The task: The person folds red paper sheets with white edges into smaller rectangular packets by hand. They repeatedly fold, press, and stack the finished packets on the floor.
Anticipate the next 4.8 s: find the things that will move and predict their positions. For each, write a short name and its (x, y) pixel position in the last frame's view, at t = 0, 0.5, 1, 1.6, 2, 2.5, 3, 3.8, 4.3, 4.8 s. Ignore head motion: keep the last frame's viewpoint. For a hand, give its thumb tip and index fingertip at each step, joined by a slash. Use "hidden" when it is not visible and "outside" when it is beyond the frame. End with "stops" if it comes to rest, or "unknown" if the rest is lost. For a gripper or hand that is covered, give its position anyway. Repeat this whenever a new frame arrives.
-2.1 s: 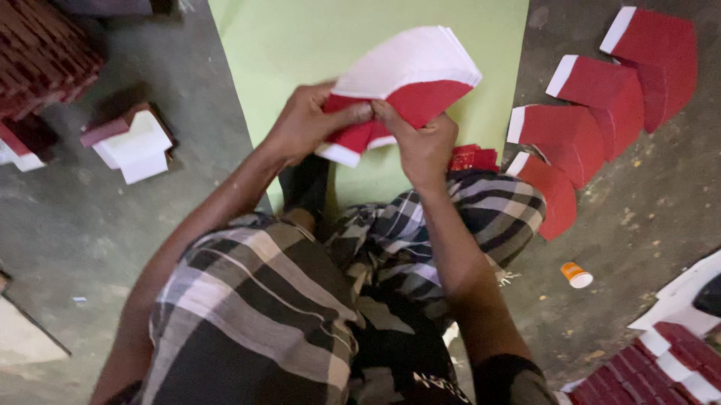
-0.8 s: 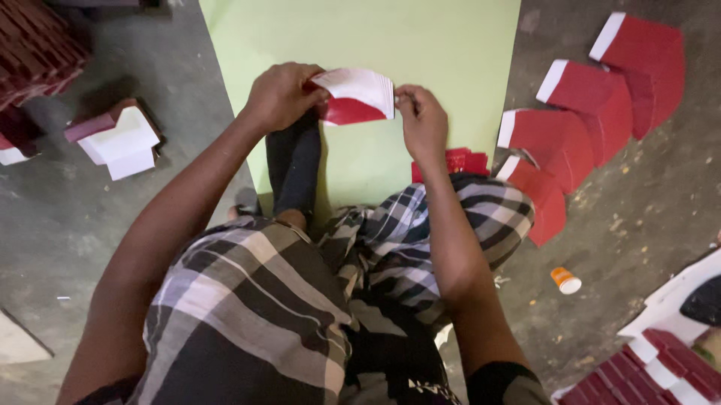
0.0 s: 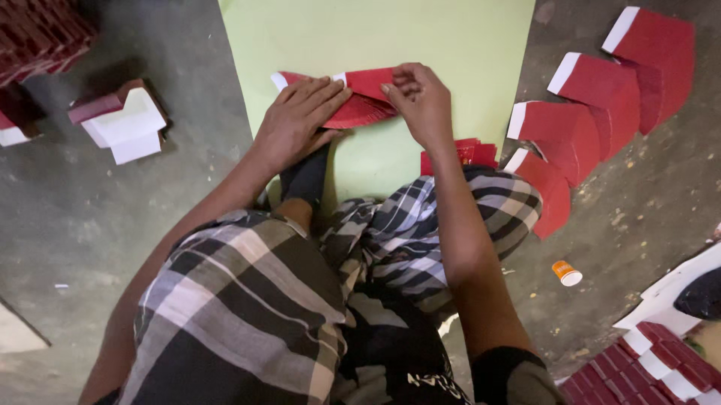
left hand: (340, 134)/(346, 90) (348, 134)/(350, 88) (345, 131)/(349, 87) (350, 135)/(352, 88) (349, 137)/(352, 87) (351, 138)/(349, 84) (345, 137)/(345, 85) (349, 137)/(342, 80) (344, 130)/(334, 72) (341, 133)/(339, 85)
right hand: (386, 87)/(396, 76) (394, 87)/(402, 80) (390, 88)/(397, 78) (395, 86)/(401, 80) (393, 84)/(402, 75) (387, 86)/(396, 73) (380, 83)/(382, 65) (384, 83)/(392, 72) (381, 82)/(386, 66) (384, 80)/(393, 74)

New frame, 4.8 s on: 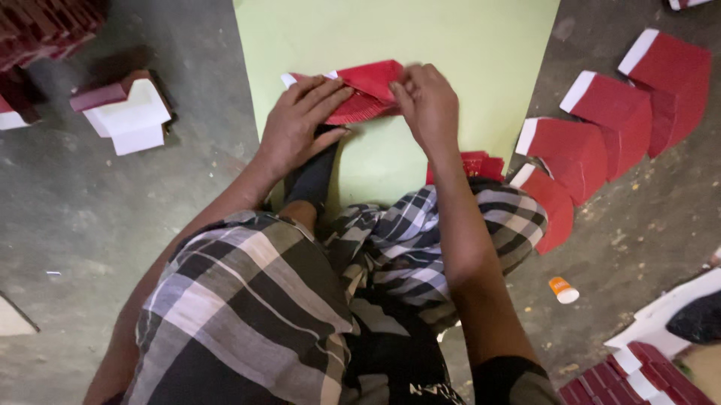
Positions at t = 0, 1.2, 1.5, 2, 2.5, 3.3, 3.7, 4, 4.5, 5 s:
right hand: (395, 85)/(404, 80) (378, 89)/(385, 72) (385, 80)/(388, 62) (387, 86)/(393, 70) (377, 88)/(387, 71) (374, 81)/(382, 63) (368, 81)/(373, 57) (377, 79)/(388, 63) (383, 80)/(389, 70) (369, 84)/(380, 70)

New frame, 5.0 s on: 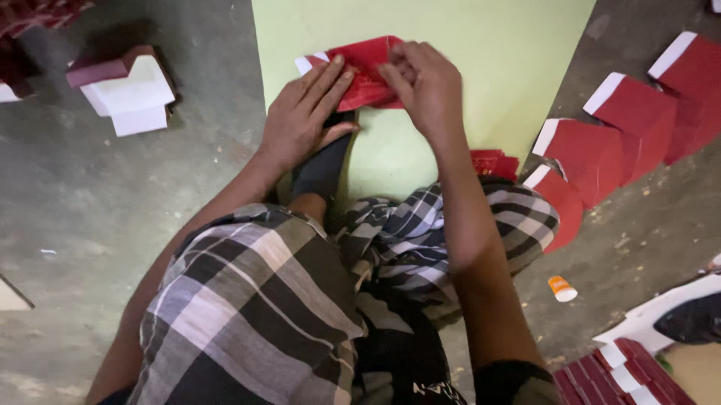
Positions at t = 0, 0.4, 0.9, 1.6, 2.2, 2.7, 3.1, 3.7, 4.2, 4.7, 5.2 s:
stack of red paper sheets with white edges: (363, 73) (362, 72) (361, 71) (360, 71) (352, 71) stops
left hand: (354, 130)/(348, 75) (354, 129)/(346, 73) (353, 130)/(344, 73) (352, 128)/(340, 70) (353, 125)/(337, 69) (349, 126)/(336, 70) (351, 124)/(336, 68) (350, 123)/(338, 71) (350, 122)/(335, 70) stops
right hand: (382, 69)/(395, 54) (385, 65)/(399, 44) (392, 66)/(399, 54) (390, 61)/(395, 51) (369, 63)/(371, 40) (373, 62)/(383, 49) (369, 64)/(377, 38) (362, 65)/(369, 40) (362, 60)/(370, 37) (370, 62)/(383, 35) (371, 65)/(378, 36)

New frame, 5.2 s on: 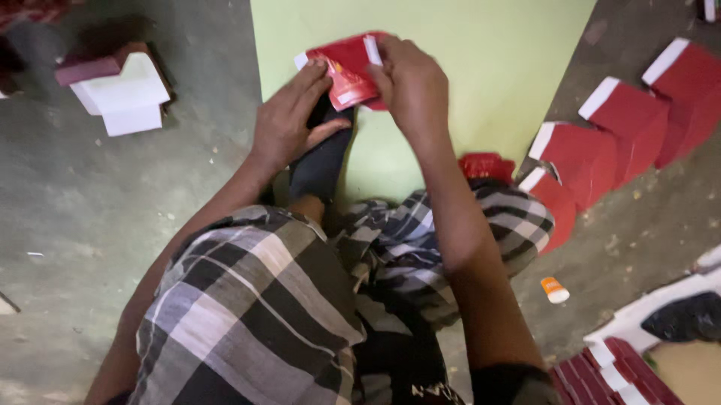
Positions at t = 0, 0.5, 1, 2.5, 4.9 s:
stack of red paper sheets with white edges: (348, 70) (347, 70) (361, 73) (388, 75) (383, 86)
left hand: (347, 125)/(329, 73) (347, 133)/(327, 68) (356, 101)/(340, 68) (369, 87)/(361, 40) unknown
right hand: (370, 67)/(377, 38) (359, 70)/(372, 39) (374, 61)/(364, 39) (418, 147)/(445, 70) (436, 93)/(437, 85)

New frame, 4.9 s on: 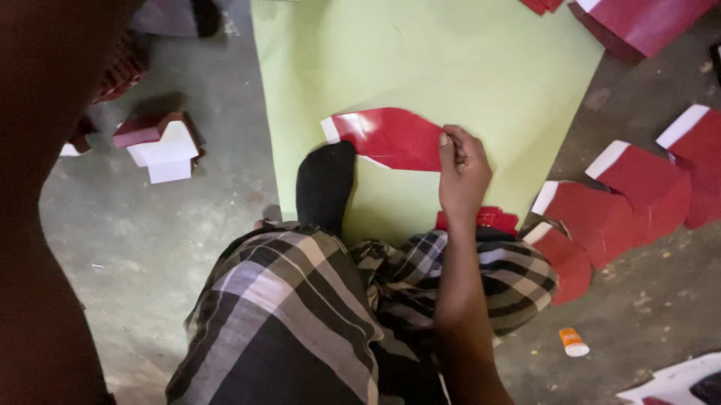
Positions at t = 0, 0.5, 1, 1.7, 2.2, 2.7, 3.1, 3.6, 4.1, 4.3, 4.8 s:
stack of red paper sheets with white edges: (386, 138) (389, 141) (385, 135) (360, 120) stops
stack of red paper sheets with white edges: hidden hidden hidden (400, 137) (405, 150) (397, 153) (403, 142) (399, 143) (394, 147) (389, 153) (396, 145)
right hand: (446, 138)/(448, 129) (437, 140)/(439, 131) (420, 133)/(422, 122) (409, 156)/(393, 156) (415, 160)/(400, 157) (404, 161)/(400, 164) (396, 161)/(396, 155) (413, 143)/(416, 154) (409, 142)/(408, 156) (410, 144)/(407, 159) (410, 142)/(410, 153)

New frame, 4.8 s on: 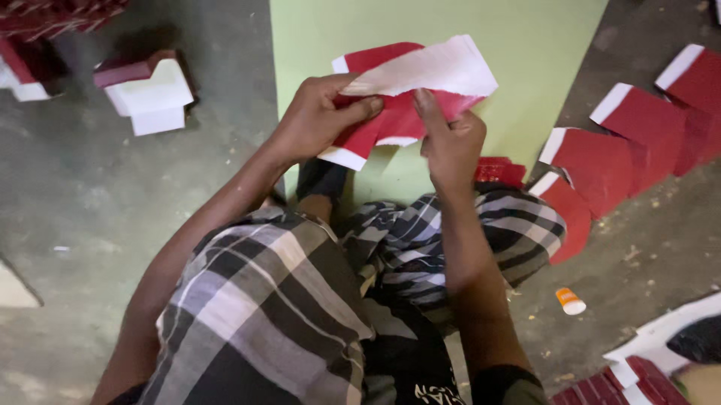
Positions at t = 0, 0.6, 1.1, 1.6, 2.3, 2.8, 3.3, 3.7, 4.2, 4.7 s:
stack of red paper sheets with white edges: (403, 99) (364, 66) (372, 70) (366, 80) stops
left hand: (378, 105)/(384, 85) (342, 59)/(343, 45) (336, 64)/(338, 43) (339, 126)/(349, 75) (349, 125)/(350, 72) stops
right hand: (418, 95)/(416, 108) (416, 95)/(413, 79) (416, 94)/(415, 82) (408, 75)/(404, 65) (400, 70)/(409, 57) (397, 75)/(409, 58) (398, 73)/(411, 60) (396, 66)/(407, 50) (400, 67)/(404, 51) (391, 71)/(399, 56)

